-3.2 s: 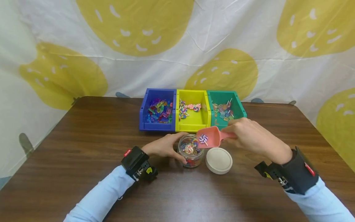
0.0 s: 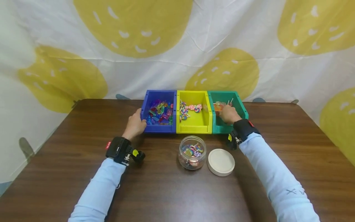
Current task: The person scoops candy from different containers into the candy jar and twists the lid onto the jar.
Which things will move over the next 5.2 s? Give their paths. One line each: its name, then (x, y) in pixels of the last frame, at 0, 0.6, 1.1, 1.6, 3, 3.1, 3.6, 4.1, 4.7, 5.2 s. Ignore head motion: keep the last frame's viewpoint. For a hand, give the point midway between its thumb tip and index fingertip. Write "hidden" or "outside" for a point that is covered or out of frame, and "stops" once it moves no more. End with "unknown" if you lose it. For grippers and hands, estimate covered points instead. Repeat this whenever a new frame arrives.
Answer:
pink plastic scoop: (219, 108) (220, 108) (222, 106) (229, 106) (212, 126) (211, 128) (210, 138) (210, 139) (211, 136) (212, 134)
scoopful of orange and yellow lollipops: (219, 106) (219, 105) (221, 103) (226, 103) (204, 125) (203, 128) (201, 140) (202, 143) (192, 147) (192, 147)
left hand: (143, 114) (143, 113) (143, 113) (146, 107) (180, 133) (181, 135) (186, 143) (188, 144) (188, 145) (186, 142)
right hand: (216, 114) (217, 117) (221, 113) (228, 114) (218, 131) (217, 133) (216, 139) (217, 139) (217, 135) (217, 131)

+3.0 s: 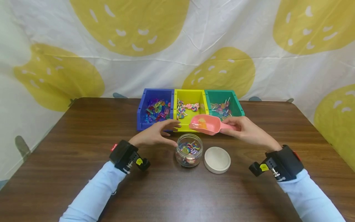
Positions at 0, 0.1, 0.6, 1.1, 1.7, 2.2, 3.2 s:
pink plastic scoop: (209, 125) (208, 127) (206, 137) (207, 137) (208, 134) (208, 132) (196, 119)
scoopful of orange and yellow lollipops: (201, 123) (200, 126) (198, 138) (199, 141) (189, 146) stops
left hand: (177, 131) (178, 133) (183, 142) (185, 143) (185, 143) (183, 141) (140, 112)
right hand: (214, 129) (214, 131) (213, 138) (213, 137) (213, 134) (214, 129) (198, 114)

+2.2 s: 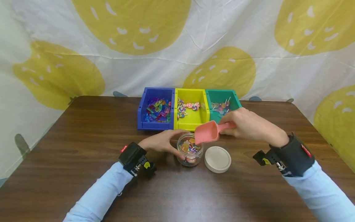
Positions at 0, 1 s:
pink plastic scoop: (209, 132) (196, 118)
left hand: (184, 140) (141, 111)
right hand: (215, 129) (198, 114)

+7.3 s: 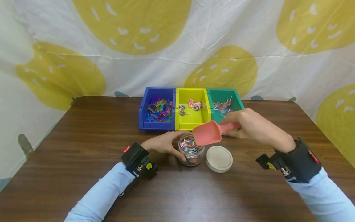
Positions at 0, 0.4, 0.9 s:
pink plastic scoop: (210, 133) (207, 129) (192, 116)
left hand: (186, 143) (177, 134) (155, 114)
right hand: (217, 130) (214, 128) (198, 116)

